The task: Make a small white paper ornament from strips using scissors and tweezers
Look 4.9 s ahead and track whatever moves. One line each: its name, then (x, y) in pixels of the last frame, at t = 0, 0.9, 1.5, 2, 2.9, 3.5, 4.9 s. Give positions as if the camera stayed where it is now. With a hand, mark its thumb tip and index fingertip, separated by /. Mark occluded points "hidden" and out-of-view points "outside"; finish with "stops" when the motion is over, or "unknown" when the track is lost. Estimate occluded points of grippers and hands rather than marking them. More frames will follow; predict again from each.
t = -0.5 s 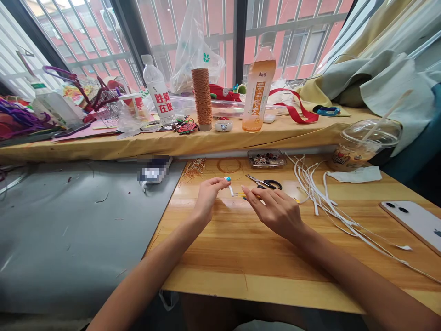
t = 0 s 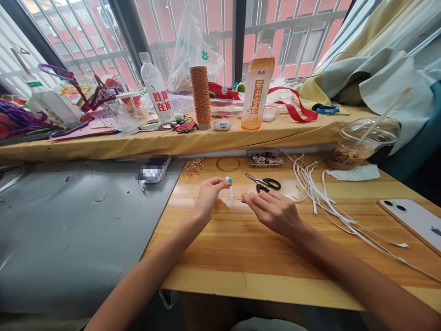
yellow tweezers: (263, 200) (259, 213) (258, 205) (260, 203) (264, 204) (266, 197) (266, 190)
small white strip ornament: (232, 191) (240, 195) (234, 192) (234, 193) (237, 196) (237, 193) (233, 188)
left hand: (232, 181)/(232, 185) (245, 189)/(243, 193) (237, 182)/(237, 187) (238, 183)/(237, 188) (240, 188)/(239, 192) (240, 184)/(239, 187) (233, 180)/(232, 186)
right hand: (251, 201)/(245, 199) (244, 199)/(250, 211) (246, 199)/(244, 201) (252, 201)/(243, 199) (253, 202)/(245, 198) (249, 198)/(245, 192) (250, 194)/(242, 183)

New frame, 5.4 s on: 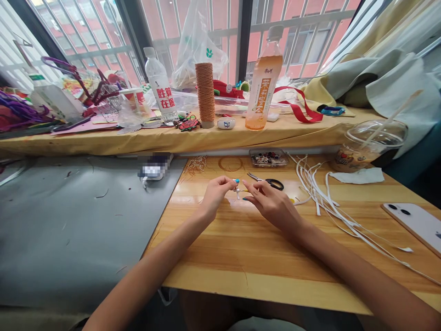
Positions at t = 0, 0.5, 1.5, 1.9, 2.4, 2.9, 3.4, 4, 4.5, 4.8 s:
yellow tweezers: (267, 196) (267, 198) (271, 193) (268, 194) (275, 192) (267, 202) (268, 204) (276, 211) (275, 213) (279, 210)
small white strip ornament: (238, 190) (237, 191) (234, 188) (247, 195) (250, 189) (248, 190) (247, 191) (254, 190) (253, 194) (256, 192)
left hand: (238, 181)/(236, 189) (239, 183)/(236, 190) (237, 179)/(236, 184) (250, 196)/(249, 201) (252, 199)/(238, 193) (251, 193)/(240, 192) (242, 189)/(243, 189) (244, 189)/(251, 184) (248, 192)/(248, 192) (245, 190)/(250, 189)
right hand: (250, 197)/(243, 182) (255, 199)/(245, 190) (251, 195)/(250, 191) (248, 194)/(247, 201) (255, 186)/(255, 188) (257, 194)/(247, 187) (247, 196)/(244, 205) (253, 196)/(254, 204) (252, 202)/(255, 211) (256, 200)/(258, 208)

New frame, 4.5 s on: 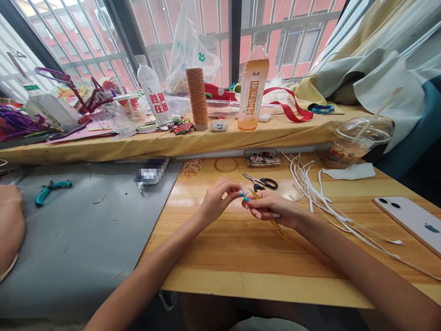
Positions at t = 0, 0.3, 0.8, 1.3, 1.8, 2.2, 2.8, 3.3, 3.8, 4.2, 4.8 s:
yellow tweezers: (267, 211) (271, 209) (271, 210) (271, 211) (277, 194) (280, 190) (257, 198) (263, 229) (275, 202) (283, 182) (267, 199)
small white strip ornament: (246, 194) (249, 192) (249, 192) (249, 194) (232, 202) (234, 202) (235, 203) (238, 205) (239, 200) (234, 201) (237, 209)
left hand: (241, 192)/(241, 192) (238, 190)/(243, 189) (244, 194)/(245, 191) (245, 196)/(242, 192) (232, 193)/(233, 197) (235, 201)/(236, 196) (235, 208)/(235, 200) (231, 211)/(234, 210) (230, 204)/(237, 195) (227, 200)/(233, 196) (239, 218)/(238, 209)
right hand: (245, 202)/(249, 210) (248, 200)/(251, 207) (248, 201)/(251, 208) (247, 201)/(251, 209) (259, 181)/(261, 166) (266, 176)/(271, 149) (260, 185)/(251, 179) (255, 213)/(237, 206) unknown

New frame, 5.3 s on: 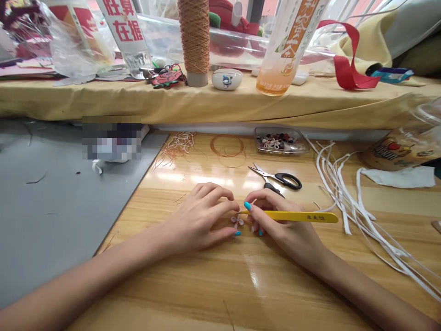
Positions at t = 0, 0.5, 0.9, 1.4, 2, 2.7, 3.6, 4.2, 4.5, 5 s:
yellow tweezers: (288, 216) (292, 217) (292, 222) (289, 222) (290, 219) (300, 216) (286, 221) (289, 230) (300, 221) (287, 225)
small white strip ornament: (237, 221) (236, 220) (236, 220) (237, 221) (246, 225) (237, 226) (237, 224) (239, 227) (240, 224) (240, 221)
left hand: (237, 230)/(240, 209) (237, 231)/(242, 211) (239, 232)/(239, 213) (239, 232)/(236, 213) (226, 218)/(237, 218) (232, 220)/(238, 219) (227, 219)/(233, 221) (226, 223)/(233, 226) (225, 216)/(231, 212) (222, 220)/(234, 220)
right hand: (249, 206)/(247, 206) (251, 205)/(246, 205) (251, 207)/(244, 207) (249, 207)/(243, 207) (249, 206)/(245, 206) (257, 203)/(253, 201) (246, 210)/(241, 209) (248, 212)/(238, 209) (255, 205)/(250, 201) (250, 208)/(238, 201)

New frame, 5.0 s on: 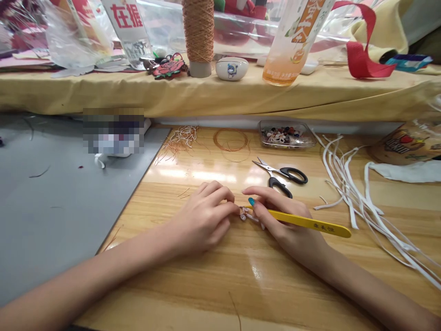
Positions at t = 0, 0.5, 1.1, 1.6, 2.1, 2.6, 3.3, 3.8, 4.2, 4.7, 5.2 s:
yellow tweezers: (295, 220) (311, 216) (320, 221) (303, 217) (307, 215) (296, 218) (308, 216) (301, 220) (308, 226) (310, 235) (303, 245)
small white strip ornament: (246, 215) (240, 217) (237, 213) (236, 210) (236, 215) (237, 214) (235, 209) (237, 208) (239, 201) stops
left hand: (228, 214)/(239, 214) (238, 215)/(234, 201) (238, 223)/(247, 204) (238, 217)/(239, 204) (239, 220)/(237, 212) (240, 220)/(236, 213) (232, 212)/(231, 206) (233, 210)/(234, 207) (234, 206)/(236, 204) (234, 205)/(238, 209) (234, 206)/(236, 213)
right hand: (256, 203)/(244, 195) (263, 198)/(258, 195) (266, 197)/(278, 203) (256, 201)/(262, 199) (257, 201)/(262, 202) (254, 202)/(258, 207) (259, 199)/(259, 202) (256, 200)/(255, 203) (262, 201)/(259, 201) (262, 204)/(257, 202) (256, 212)/(248, 208)

